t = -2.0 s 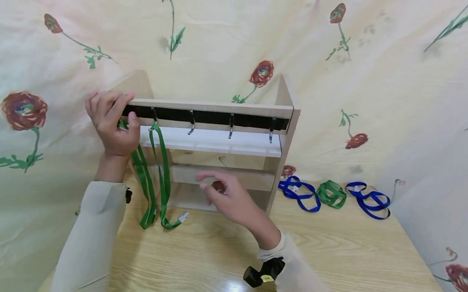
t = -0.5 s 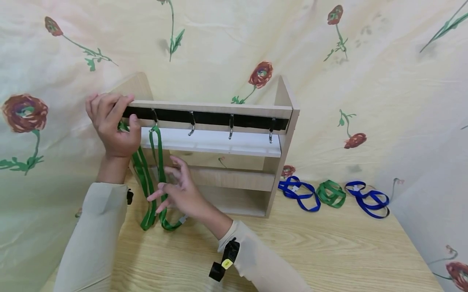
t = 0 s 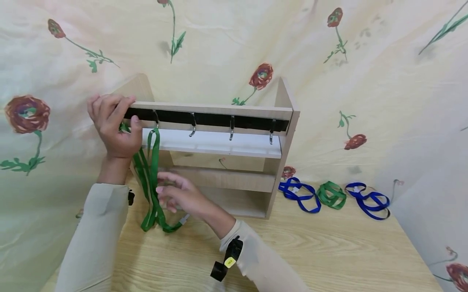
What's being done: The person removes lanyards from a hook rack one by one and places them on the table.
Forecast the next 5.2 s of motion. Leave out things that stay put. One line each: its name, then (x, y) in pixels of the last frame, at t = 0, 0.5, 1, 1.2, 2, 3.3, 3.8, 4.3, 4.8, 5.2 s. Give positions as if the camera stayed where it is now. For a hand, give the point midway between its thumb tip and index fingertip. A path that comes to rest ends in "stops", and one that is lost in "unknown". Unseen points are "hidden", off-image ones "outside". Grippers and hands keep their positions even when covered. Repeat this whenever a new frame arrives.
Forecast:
green lanyard: (154, 180) (164, 177) (169, 175) (175, 184) (195, 182) (259, 198) (297, 190) (327, 189) (362, 182) (385, 191)
right hand: (164, 181) (165, 183) (175, 183) (176, 184) (197, 186) (270, 190) (311, 185) (350, 177) (388, 161) (410, 162)

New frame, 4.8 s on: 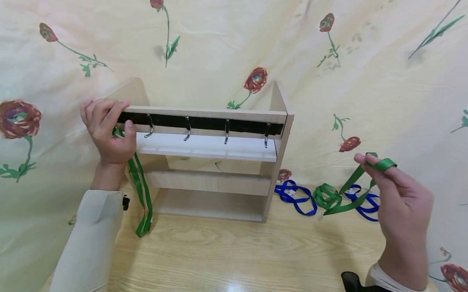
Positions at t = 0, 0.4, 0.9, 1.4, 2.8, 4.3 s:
green lanyard: (356, 183) (379, 192) (394, 208) (379, 220) hidden (366, 229)
left hand: (135, 111) (135, 110) (134, 110) (134, 110) (135, 110) (112, 94)
right hand: (381, 163) (403, 163) (442, 183) (399, 202) unknown

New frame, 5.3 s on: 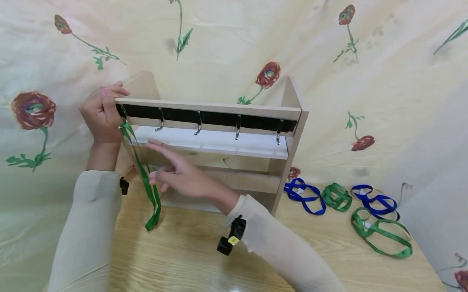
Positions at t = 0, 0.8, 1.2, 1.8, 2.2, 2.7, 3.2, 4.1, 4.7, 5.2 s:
green lanyard: (145, 176) (143, 177) (147, 162) (165, 163) (193, 171) (256, 158) (292, 160) (338, 186) (359, 173) (353, 188)
right hand: (157, 159) (137, 154) (138, 153) (156, 160) (195, 166) (264, 140) (319, 146) (367, 167) (387, 150) (380, 158)

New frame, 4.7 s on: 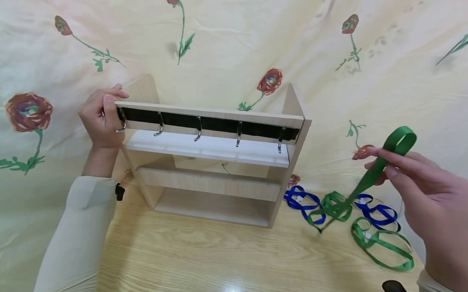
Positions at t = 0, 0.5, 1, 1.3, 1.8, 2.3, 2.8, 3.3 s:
green lanyard: (363, 183) (356, 198) (342, 209) (332, 207) (321, 216) (326, 242) (316, 245) (315, 235)
right hand: (392, 160) (384, 167) (375, 187) (367, 185) (350, 197) (353, 219) (321, 244) (326, 243)

